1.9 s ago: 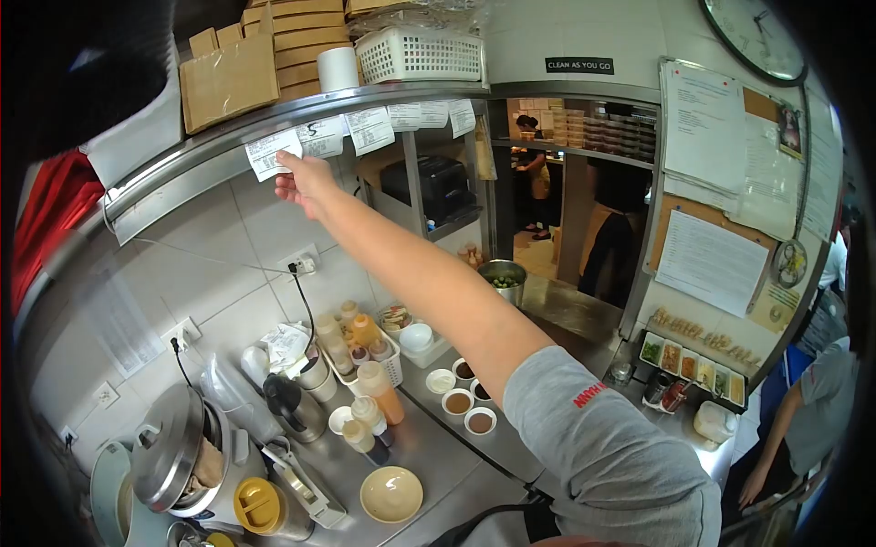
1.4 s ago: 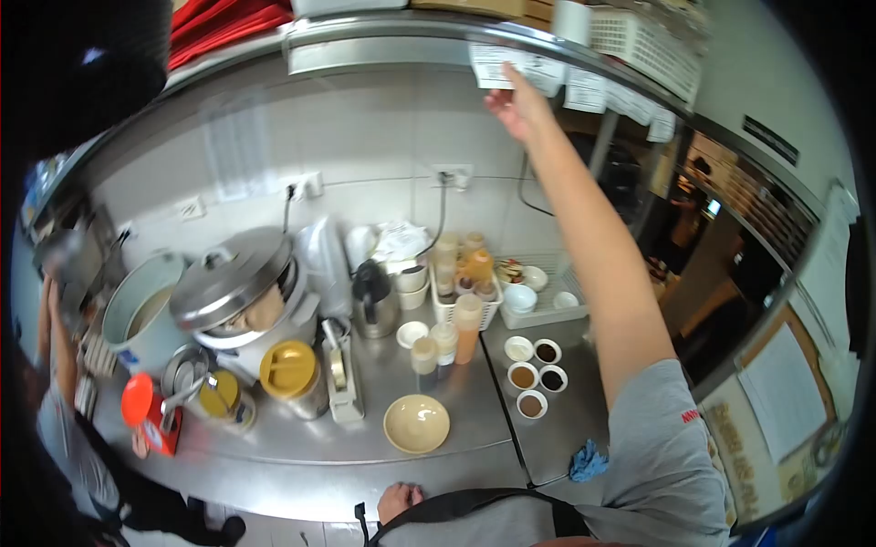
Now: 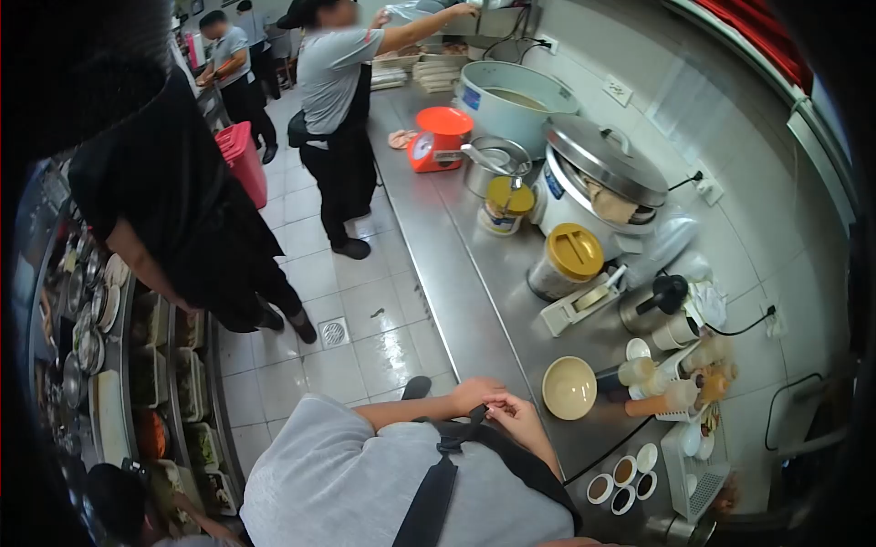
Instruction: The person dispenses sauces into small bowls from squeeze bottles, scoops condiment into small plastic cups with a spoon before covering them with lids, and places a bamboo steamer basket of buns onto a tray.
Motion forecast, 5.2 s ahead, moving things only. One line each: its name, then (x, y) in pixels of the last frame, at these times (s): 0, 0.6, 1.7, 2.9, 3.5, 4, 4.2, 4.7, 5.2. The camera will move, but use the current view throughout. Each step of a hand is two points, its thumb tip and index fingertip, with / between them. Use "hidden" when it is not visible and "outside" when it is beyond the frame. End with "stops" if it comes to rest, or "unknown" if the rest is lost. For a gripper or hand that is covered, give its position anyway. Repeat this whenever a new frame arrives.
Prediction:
left hand: (498, 409)/(501, 398) (532, 449)/(537, 447) (497, 422)/(505, 414) (504, 441)/(516, 431) (483, 432)/(495, 423) (370, 437)/(372, 435) (364, 447)/(367, 445) (379, 432)/(378, 434) (378, 441)/(377, 441)
right hand: (492, 408)/(488, 398) (464, 419)/(457, 408) (430, 437)/(424, 426) (408, 447)/(411, 449) (442, 394)/(442, 378) (452, 398)/(445, 389) stops

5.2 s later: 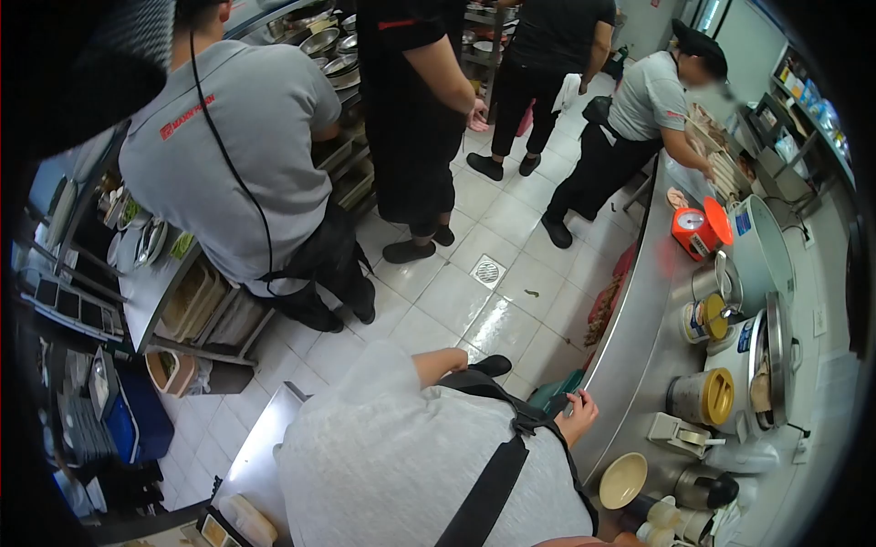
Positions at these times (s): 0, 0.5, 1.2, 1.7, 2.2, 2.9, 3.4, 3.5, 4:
left hand: (457, 375)/(455, 374) (445, 377)/(448, 375) (564, 420)/(560, 418) (708, 423)/(713, 424) (551, 345)/(547, 342) (575, 399)/(571, 399) (588, 411)/(585, 411) stops
right hand: (566, 405)/(568, 396) (567, 439)/(571, 435) (562, 472)/(565, 469) (575, 470)/(572, 472) (502, 506)/(496, 509) (442, 517)/(441, 540) stops

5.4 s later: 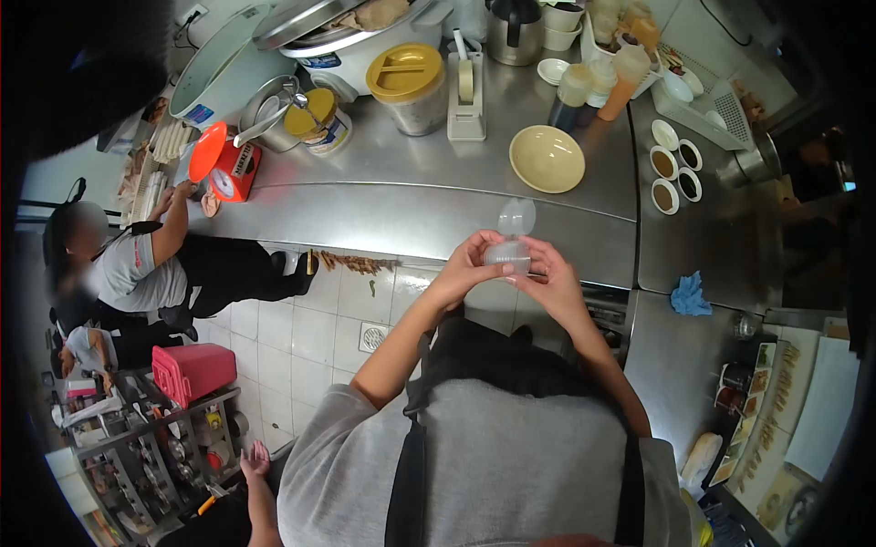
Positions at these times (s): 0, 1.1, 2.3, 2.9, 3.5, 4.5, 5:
stack of small clear plastic cups: (508, 254) (432, 177) (424, 184) (434, 189) (433, 184) (437, 175) (431, 171)
left hand: (509, 267)/(505, 241) (440, 191)/(445, 168) (432, 203)/(438, 179) (442, 203)/(446, 180) (440, 199)/(451, 183) (440, 188)/(453, 171) (443, 179)/(448, 167)
right hand: (511, 278)/(522, 239) (449, 188)/(450, 187) (442, 193)/(433, 196) (450, 206)/(449, 202) (439, 204)/(436, 201) (447, 194)/(444, 188) (447, 186)/(449, 181)

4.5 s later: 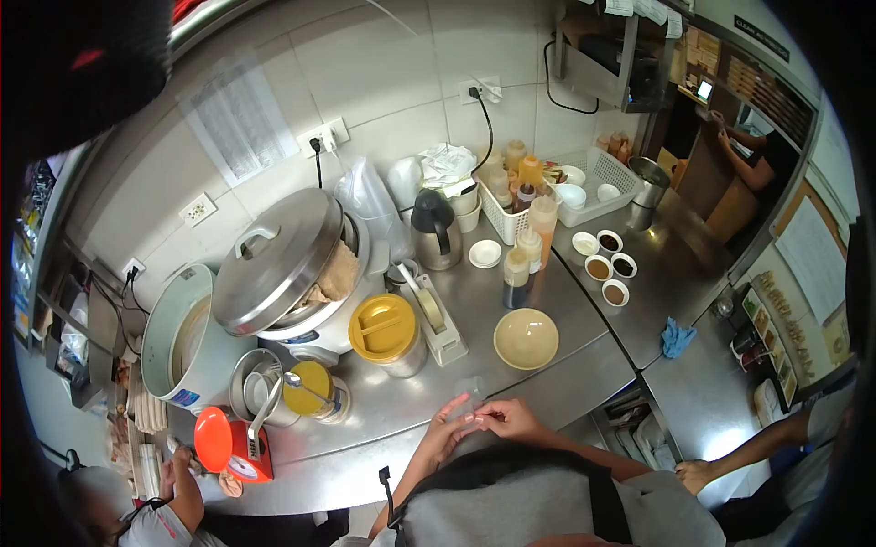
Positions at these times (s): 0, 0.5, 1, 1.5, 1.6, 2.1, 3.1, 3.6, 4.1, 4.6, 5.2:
stack of small clear plastic cups: (463, 408) (458, 407) (433, 407) (439, 407) (440, 403) (450, 400) (467, 408) (468, 404) (466, 405) (458, 403) (449, 403)
small clear cup with hinged lid: hidden hidden (483, 364) (495, 349) (498, 344) (477, 347) stops
small clear cup with hinged lid: hidden hidden hidden hidden hidden (462, 392) (467, 361) stops
left hand: (471, 416)/(468, 395) (470, 408)/(464, 395) (452, 406)/(438, 391) (458, 410)/(444, 391) (458, 407)/(445, 388) (469, 409)/(455, 384) (481, 418)/(473, 395) (482, 411)/(465, 392) (483, 411)/(470, 387) (478, 409)/(465, 386) (468, 409)/(453, 381)
right hand: (482, 419)/(475, 414) (480, 414)/(477, 408) (490, 377)/(491, 374) (507, 358)/(503, 351) (509, 356)/(506, 349) (482, 390)/(481, 384) (482, 406)/(480, 411) (484, 409)/(488, 404) (483, 408)/(488, 406) (504, 383)/(505, 375) (480, 393)/(477, 382)

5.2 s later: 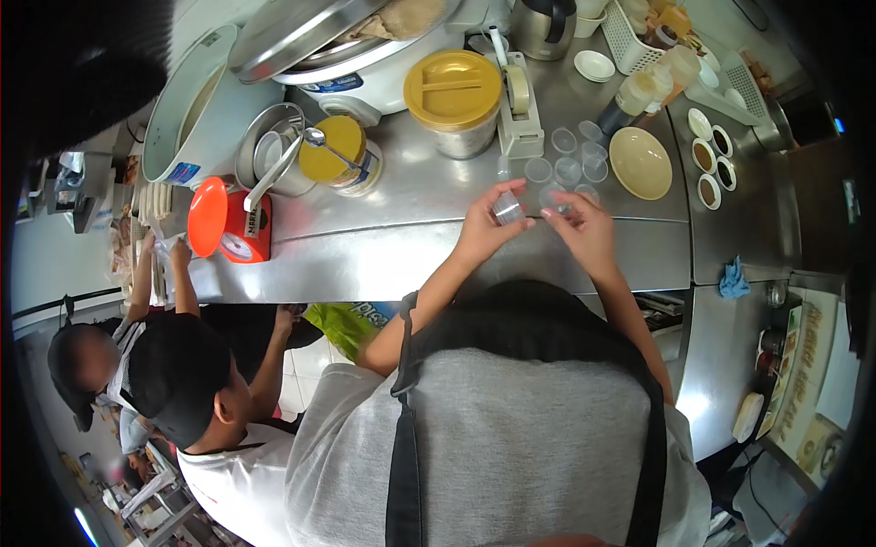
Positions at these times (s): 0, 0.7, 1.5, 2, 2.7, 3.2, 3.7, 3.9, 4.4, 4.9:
yellow tub lid: (453, 89) (453, 89) (453, 89) (453, 89) (453, 89) (457, 90) (477, 141) (468, 144) (366, 180) (394, 227)
translucent tub of dark condiment: (463, 134) (463, 134) (463, 134) (463, 134) (463, 134) (465, 133) (485, 180) (486, 183) (475, 156) (475, 156)
stack of small clear plastic cups: (508, 208) (530, 220) (529, 232) (527, 220) hidden hidden hidden hidden hidden hidden
small clear cup with hinged lid: hidden hidden hidden hidden (557, 212) (534, 213) stops
small clear cup with hinged lid: hidden hidden hidden hidden (494, 227) (471, 234) stops
left hand: (529, 225)/(523, 183) (542, 243)/(547, 202) (537, 255)/(545, 212) (537, 243)/(540, 203) (501, 227)/(494, 198) (458, 98)/(458, 85) (485, 150)/(484, 136) (482, 143)/(470, 136) (347, 182)/(358, 166) (344, 219)/(342, 215)
right hand: (551, 212)/(552, 197) (549, 229)/(543, 220) (538, 235)/(529, 239) (542, 228)/(536, 221) (552, 212)/(556, 206) (524, 206)/(537, 154) (483, 202)/(508, 139) (469, 203)/(509, 146) (515, 224)/(528, 194) (479, 174)/(465, 173)

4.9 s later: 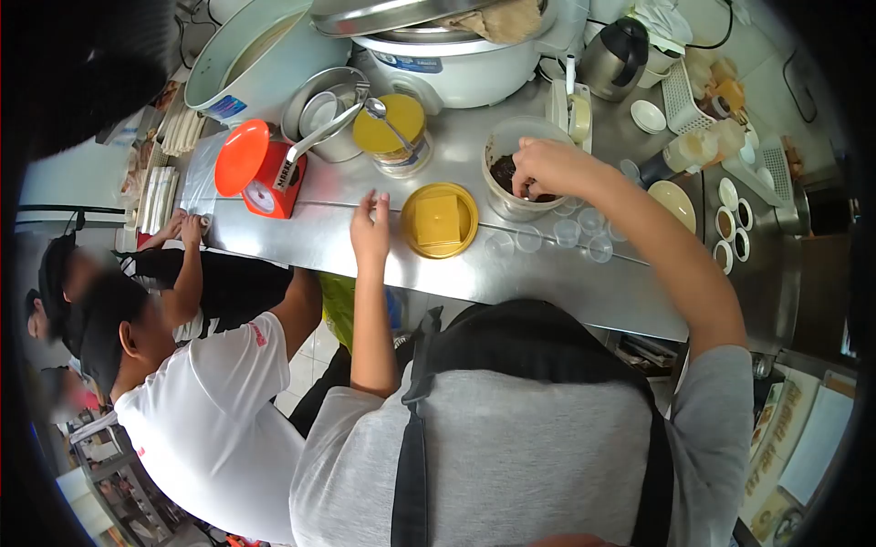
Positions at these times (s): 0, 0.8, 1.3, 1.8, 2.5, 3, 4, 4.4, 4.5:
metal condiment spoon: (527, 189) (526, 174) (526, 165) (556, 180) (565, 164) (582, 192) (541, 181) stops
small clear cup with hinged lid: (501, 243) (510, 240) (441, 202) (455, 169) (529, 160) (528, 165) (531, 267) stops
left hand: (387, 195)/(383, 192) (510, 253)/(525, 242) (433, 181)/(427, 159) (428, 156)/(423, 134) (505, 129)/(513, 111) (503, 134)/(509, 115) (508, 281)/(520, 262) (501, 299)/(534, 269) (501, 299)/(534, 269)
right hand: (532, 187)/(520, 183) (533, 160)/(532, 157) (539, 147)/(534, 147) (603, 161)/(590, 164) (612, 179)/(608, 170) (626, 200)/(621, 185) (527, 279)/(526, 238) (534, 277)/(529, 250) (538, 269)/(532, 252)

